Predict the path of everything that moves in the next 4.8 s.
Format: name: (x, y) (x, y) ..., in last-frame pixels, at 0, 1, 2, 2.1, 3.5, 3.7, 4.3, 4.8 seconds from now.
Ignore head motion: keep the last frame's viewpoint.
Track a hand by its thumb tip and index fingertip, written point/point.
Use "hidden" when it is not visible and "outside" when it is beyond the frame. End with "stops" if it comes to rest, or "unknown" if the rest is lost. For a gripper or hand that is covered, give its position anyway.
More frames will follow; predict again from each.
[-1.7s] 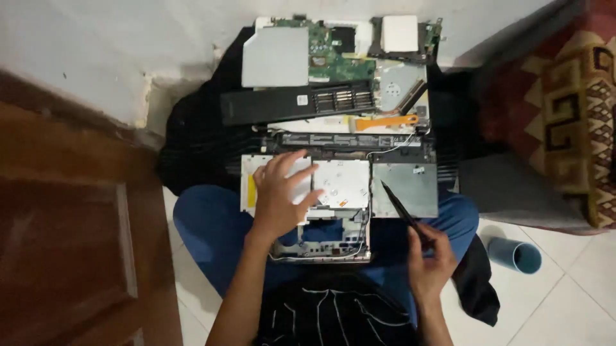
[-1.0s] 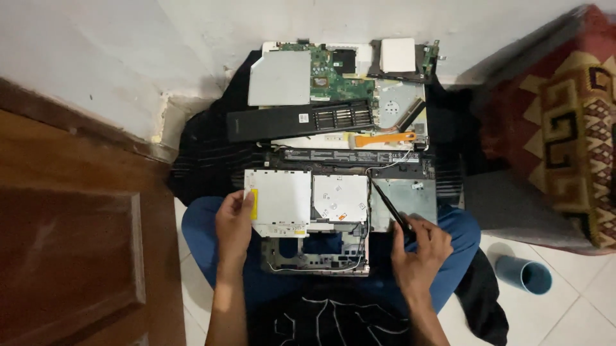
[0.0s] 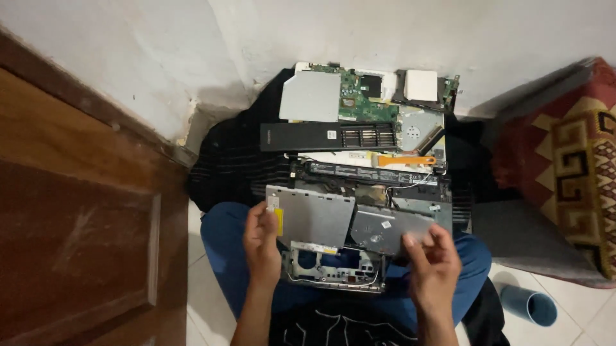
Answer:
laptop optical disc drive: (346, 224) (331, 206) (347, 217) (347, 219) (365, 273) (364, 273) (370, 224) (355, 239)
left hand: (270, 218)/(271, 203) (324, 231)/(308, 205) (336, 258)/(334, 240) (336, 259)/(330, 229) (339, 274)/(329, 273) (337, 274)/(328, 274) (278, 252)/(307, 227) (341, 248)/(336, 235)
right hand: (408, 239)/(421, 226) (386, 259)/(371, 238) (385, 251)/(386, 237) (385, 251)/(390, 256) (405, 246)/(401, 257) (403, 246)/(400, 257) (417, 241)/(426, 256) (340, 286)/(337, 290)

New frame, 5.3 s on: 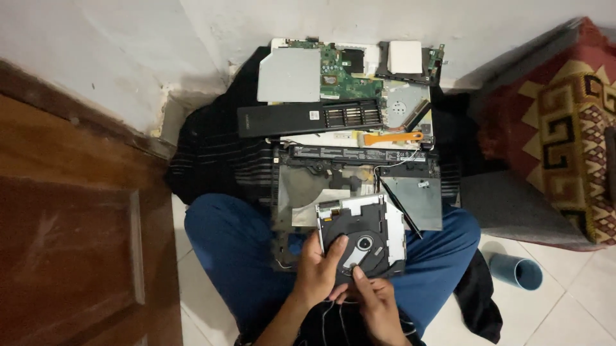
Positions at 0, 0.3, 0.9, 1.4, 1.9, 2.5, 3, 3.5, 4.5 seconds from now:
laptop optical disc drive: (360, 238) (359, 238) (358, 238) (340, 224) (335, 211) (343, 209) (343, 207) (341, 207) (332, 209)
black precision screwdriver: (400, 209) (400, 209) (400, 209) (400, 209) (400, 209) (402, 207) (458, 216) (439, 199) (450, 204)
left hand: (342, 239)/(343, 226) (343, 239)/(345, 228) (344, 239)/(345, 230) (326, 222)/(305, 201) (325, 209)/(299, 188) (344, 210)/(328, 183) (347, 214)/(332, 182) (347, 212)/(328, 185) (400, 188)/(402, 175)
right hand: (353, 270)/(334, 297) (349, 272)/(333, 300) (347, 273)/(336, 301) (356, 261)/(369, 275) (367, 239)/(381, 251) (408, 220)/(411, 213) (469, 217)/(465, 220) (445, 198)/(446, 199) (465, 204)/(462, 207)

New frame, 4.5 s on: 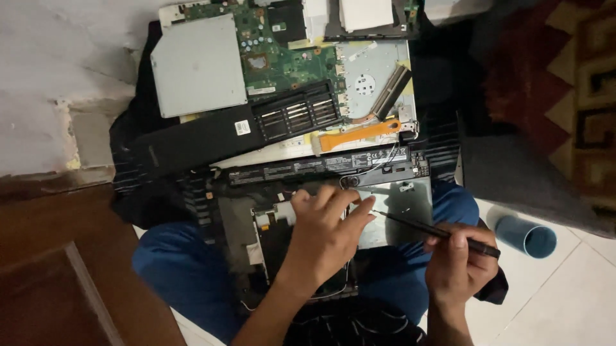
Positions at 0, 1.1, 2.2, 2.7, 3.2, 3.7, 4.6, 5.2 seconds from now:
black precision screwdriver: (439, 233) (423, 235) outside outside outside outside outside outside
left hand: (372, 215)/(372, 204) (361, 195)/(355, 199) (366, 337)/(368, 337) outside outside outside outside outside
right hand: (459, 235)/(456, 234) (433, 237)/(437, 235) outside outside outside outside outside outside

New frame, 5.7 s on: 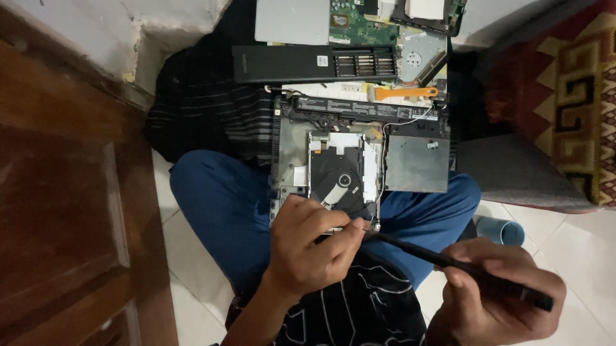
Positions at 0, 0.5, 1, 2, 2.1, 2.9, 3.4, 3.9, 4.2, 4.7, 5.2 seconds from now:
black precision screwdriver: (460, 268) (456, 265) (462, 264) (459, 264) (459, 264) (458, 260) (454, 254) (448, 242) (438, 225) (424, 184) (366, 136)
left hand: (364, 219)/(356, 230) (364, 211)/(357, 222) (367, 210)/(353, 224) (366, 208)/(354, 224) (368, 210)/(355, 224) (367, 209)/(353, 224) (368, 209)/(355, 224) (367, 208)/(353, 221) (365, 199)/(346, 214) (346, 178)/(337, 158) (321, 148)/(305, 122)
right hand: (450, 261)/(493, 268) (446, 259)/(480, 266) (460, 253)/(485, 263) (456, 257)/(484, 265) (456, 255)/(483, 264) (455, 250)/(479, 258) (442, 244)/(465, 247) (446, 233)/(460, 237) (440, 216)/(449, 220) (425, 175)/(434, 181) (357, 140)/(376, 130)

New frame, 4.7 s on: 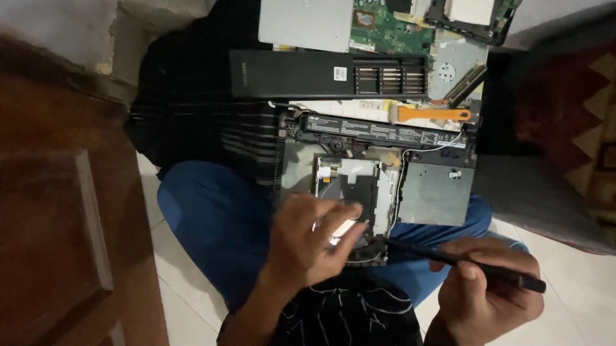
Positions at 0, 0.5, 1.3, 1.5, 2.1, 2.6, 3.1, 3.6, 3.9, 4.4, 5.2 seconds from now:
black precision screwdriver: (462, 263) (392, 183) (373, 171) (371, 172) (365, 169) (367, 173) (364, 170) (361, 168) (362, 169) (360, 166) (365, 163)
left hand: (362, 223)/(355, 208) (333, 179)/(317, 147) (328, 173)/(318, 151) (328, 172)/(317, 150) (329, 172)/(316, 151) (329, 171)/(315, 151) (329, 173)/(316, 151) (330, 172)/(316, 150) (329, 172)/(316, 151) (330, 172)/(315, 149) (332, 168)/(317, 154)
right hand: (467, 258)/(472, 257) (380, 185)/(405, 178) (366, 172)/(388, 169) (362, 173)/(386, 170) (363, 179)/(379, 164) (361, 181)/(380, 168) (357, 178)/(374, 166) (354, 174)/(370, 166) (353, 173)/(369, 166) (341, 175)/(371, 161) (377, 177)/(378, 162)

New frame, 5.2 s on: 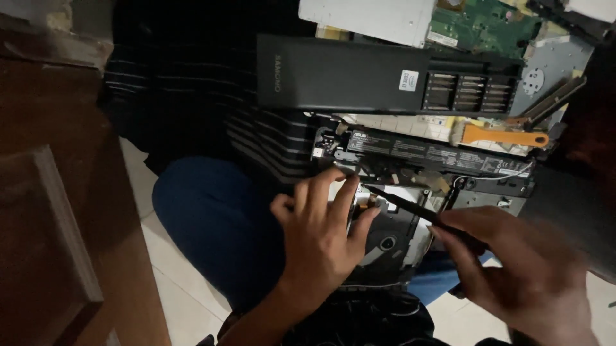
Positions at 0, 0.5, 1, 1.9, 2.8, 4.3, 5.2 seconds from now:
black precision screwdriver: (425, 215) (426, 216) (412, 207) (389, 190) (386, 188) (386, 191) (386, 194)
left hand: (375, 206)/(357, 184) (376, 209)/(358, 185) (389, 206)/(359, 188) (389, 204)/(355, 193) (385, 201)/(356, 195) (390, 202)/(358, 195) (388, 205)/(356, 201)
right hand: (440, 239)/(444, 219) (419, 236)/(443, 216) (426, 233)/(434, 212) (432, 226)/(404, 194) (398, 223)/(427, 216) (431, 209)/(430, 226) (430, 214)/(436, 236)

